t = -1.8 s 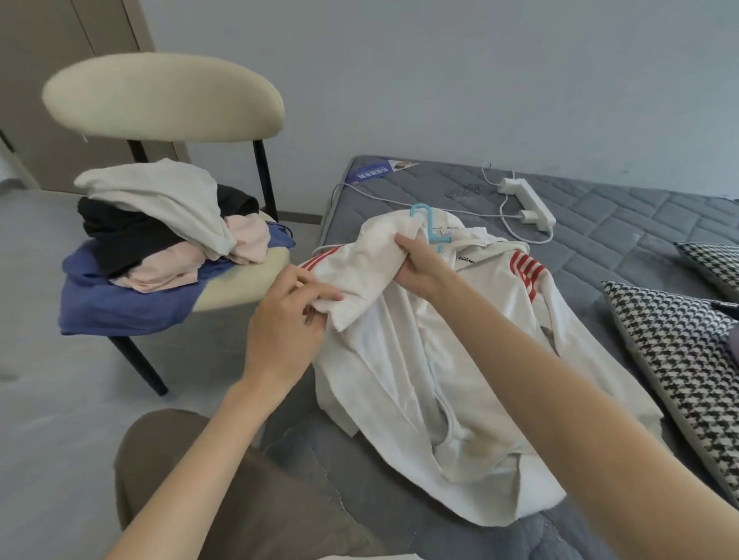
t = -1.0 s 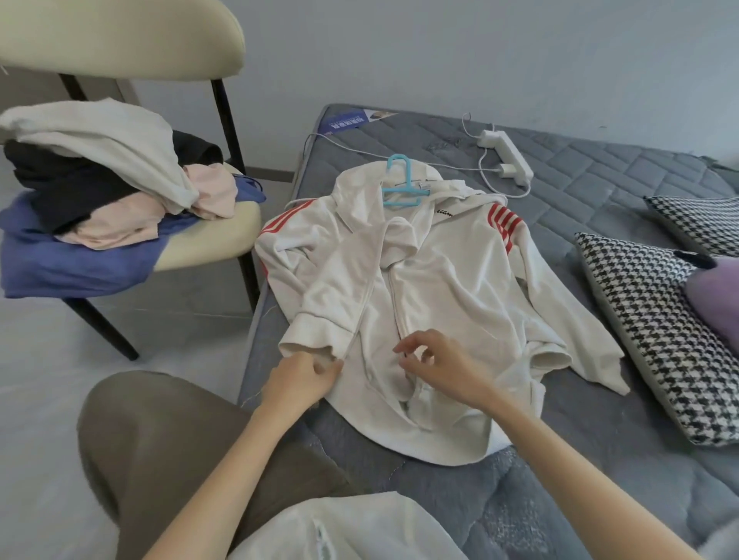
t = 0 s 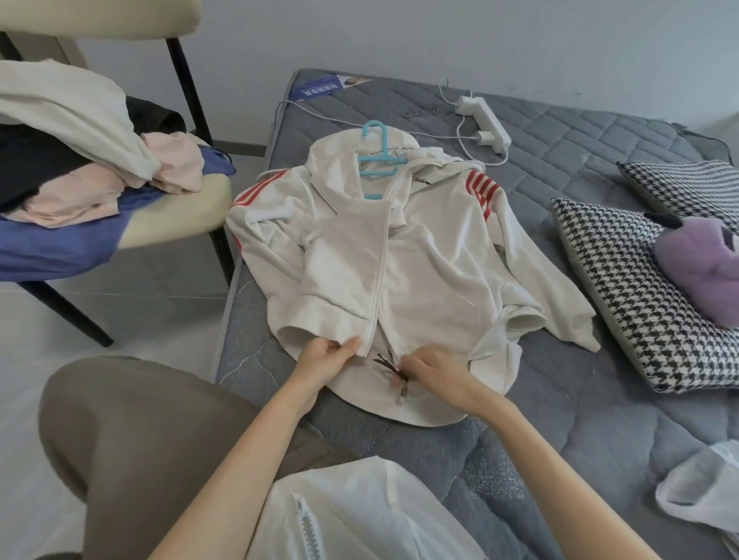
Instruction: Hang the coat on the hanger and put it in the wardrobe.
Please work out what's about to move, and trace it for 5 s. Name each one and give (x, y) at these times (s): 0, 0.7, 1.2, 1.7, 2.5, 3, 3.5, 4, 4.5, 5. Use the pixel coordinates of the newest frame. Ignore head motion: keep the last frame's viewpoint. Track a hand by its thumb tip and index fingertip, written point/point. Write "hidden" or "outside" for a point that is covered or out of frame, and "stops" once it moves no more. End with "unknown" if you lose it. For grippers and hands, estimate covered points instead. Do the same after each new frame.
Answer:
left hand: (362, 336)/(359, 354) (358, 345)/(357, 359) (360, 347)/(359, 357) (372, 351)/(369, 354) (377, 347)/(368, 350) (374, 349)/(370, 351) (379, 354)/(373, 351) (381, 365)/(375, 356) (385, 367)/(376, 362) (384, 376)/(375, 364)
right hand: (396, 358)/(413, 390) (395, 399)/(403, 421) (386, 380)/(401, 390) (380, 371)/(395, 381) (381, 372)/(391, 381) (384, 369)/(395, 378) (383, 368)/(395, 379) (386, 374)/(392, 378) (373, 390)/(367, 397) (394, 353)/(396, 361)

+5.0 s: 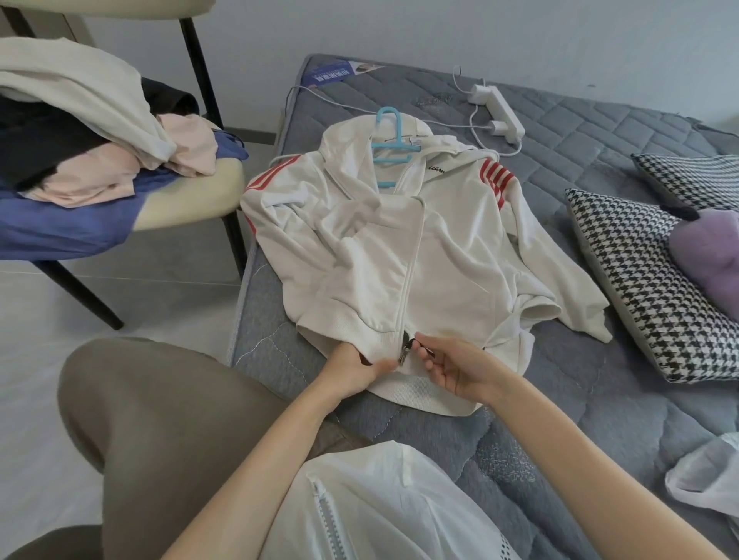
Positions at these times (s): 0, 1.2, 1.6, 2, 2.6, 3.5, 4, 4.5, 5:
white hooded jacket with red stripes: (413, 256) (416, 258) (421, 260) (414, 257) (410, 257) (425, 240) (423, 230) (417, 223) (411, 232)
left hand: (399, 360)/(390, 349) (390, 327)/(384, 331) (400, 321)/(391, 316) (406, 335)/(379, 287) (404, 341)/(372, 299) (418, 235)/(407, 257) (440, 195)/(405, 195) (424, 192)/(410, 209) (410, 214)/(383, 214)
right hand: (410, 337)/(413, 345) (415, 249)/(416, 261) (419, 260)/(414, 284) (411, 296)/(410, 273) (404, 256)/(402, 259) (437, 173)/(433, 174) (436, 127)/(433, 136) (445, 101)/(442, 106) (434, 181)/(427, 175)

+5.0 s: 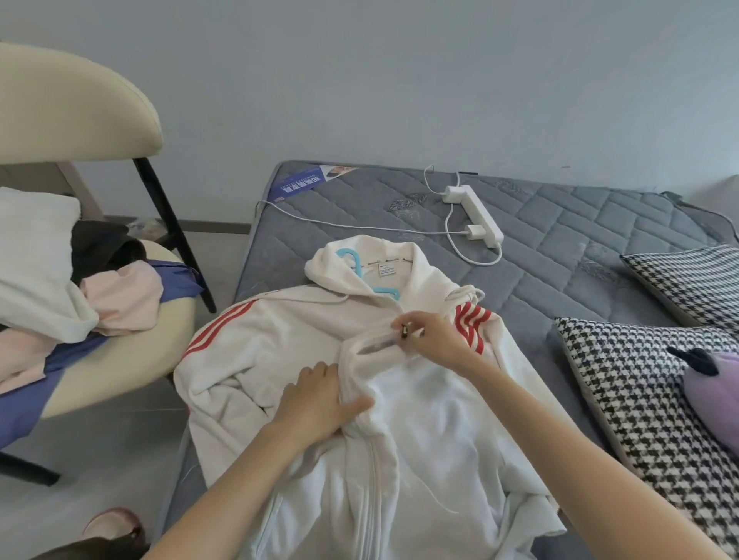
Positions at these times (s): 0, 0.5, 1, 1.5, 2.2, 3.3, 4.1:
white hooded jacket with red stripes: (375, 410) (369, 390) (371, 387) (378, 348) hidden hidden hidden
blue plastic hanger: (364, 281) (367, 283) (400, 289) (415, 168) hidden hidden hidden
left hand: (372, 395)/(342, 384) (359, 406)/(343, 364) (358, 409)/(342, 365) (332, 268)/(324, 280) unknown
right hand: (402, 337)/(393, 331) (391, 291)/(380, 282) (409, 290)/(410, 295) (425, 168)/(431, 174) unknown

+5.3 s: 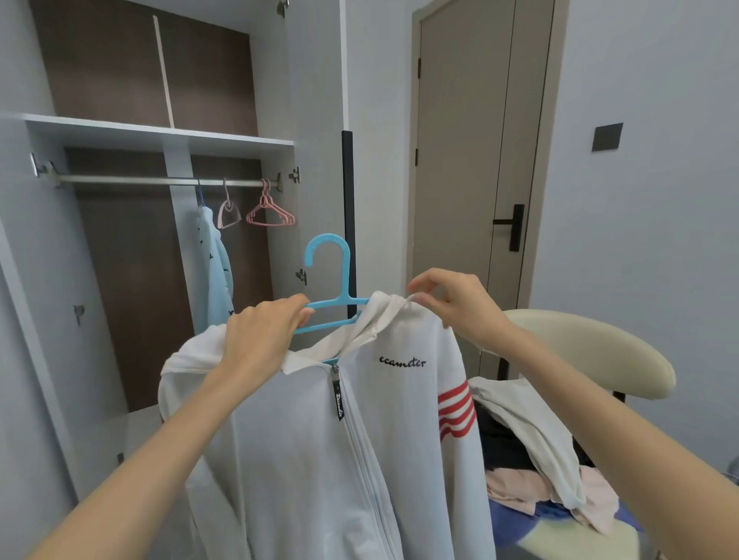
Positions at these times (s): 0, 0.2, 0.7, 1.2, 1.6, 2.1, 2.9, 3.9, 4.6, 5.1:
white hooded jacket with red stripes: (329, 450) (322, 442) (321, 442) (345, 470) (356, 444) (334, 454) (352, 455) (340, 462) stops
blue plastic hanger: (344, 300) (329, 295) (352, 304) (362, 339) (347, 324) (356, 311) (361, 310) (368, 321) (352, 312) (369, 321)
left hand: (312, 314)/(303, 312) (300, 308)/(293, 313) (317, 324)/(312, 317) (329, 347)/(323, 351) (318, 338)/(313, 353) (328, 322)/(322, 324) (335, 322)/(330, 320) (335, 331)/(335, 329) (316, 322)/(318, 318) (335, 332)/(336, 326)
right hand: (416, 293)/(410, 292) (426, 307)/(433, 312) (434, 276)/(437, 304) (398, 329)/(401, 342) (412, 277)/(412, 276) (409, 334)/(415, 323) (422, 277)/(413, 294) (451, 304)/(446, 303) (447, 320)/(428, 323) (443, 278)/(453, 268)

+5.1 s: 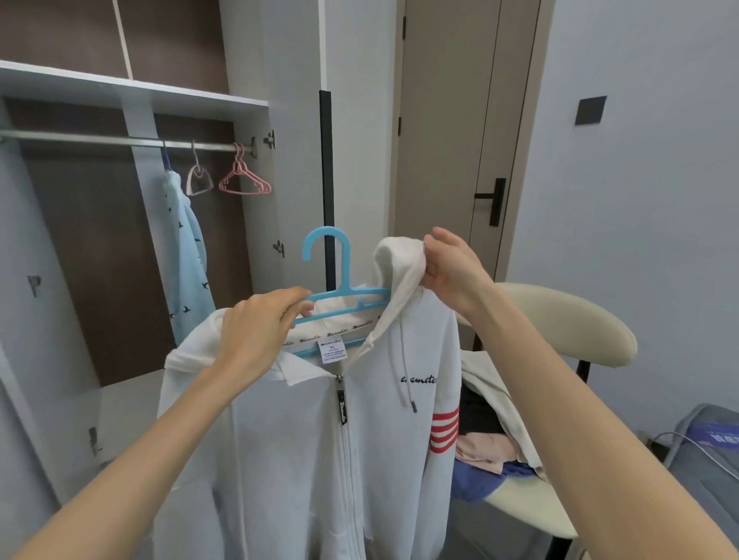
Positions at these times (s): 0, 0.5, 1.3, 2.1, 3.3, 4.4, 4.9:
white hooded jacket with red stripes: (318, 427) (318, 436) (318, 445) (357, 443) (368, 442) (342, 361) (297, 201)
blue plastic hanger: (344, 291) (331, 290) (340, 304) (400, 282) (409, 288) (350, 276) (298, 134)
left hand: (309, 301)/(310, 295) (294, 299)/(299, 297) (306, 316)/(311, 306) (314, 283)/(294, 262) (283, 281)/(281, 286) (290, 282)/(291, 280) (294, 159)/(302, 190)
right hand: (421, 247)/(432, 238) (445, 288)/(463, 283) (407, 285)/(400, 276) (398, 290)/(404, 301) (413, 293)/(415, 309) (347, 283)/(352, 287) (287, 129)/(289, 144)

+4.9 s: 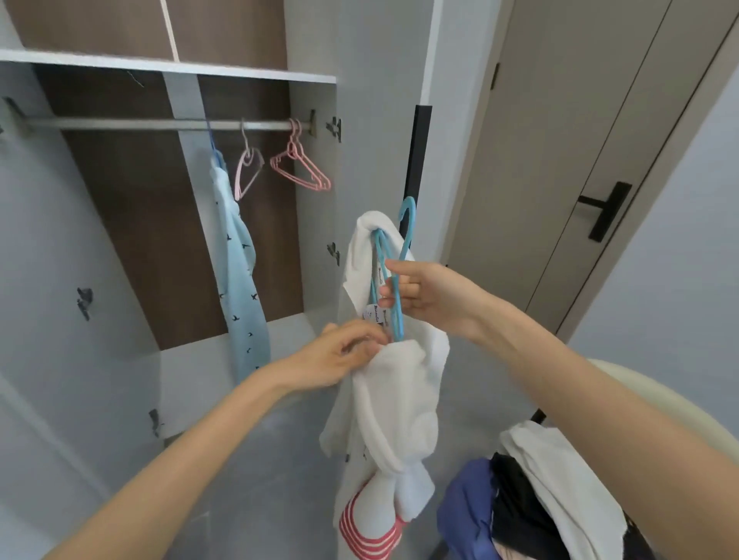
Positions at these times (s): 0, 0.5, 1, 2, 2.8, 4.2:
white hooded jacket with red stripes: (387, 404) (333, 400) (329, 395) (385, 362) (424, 366) (431, 363)
blue plastic hanger: (395, 271) (399, 252) (363, 206) (427, 191) (441, 188) (454, 200)
left hand: (390, 340)/(391, 347) (317, 254)/(313, 286) (169, 219)/(198, 240) (302, 244)/(293, 223) (326, 308)/(337, 289) (431, 354)/(413, 346)
right hand: (380, 267)/(380, 281) (365, 243)/(382, 260) (340, 201)/(332, 192) (407, 174)/(406, 165) (421, 168)/(428, 153) (439, 181)/(442, 171)

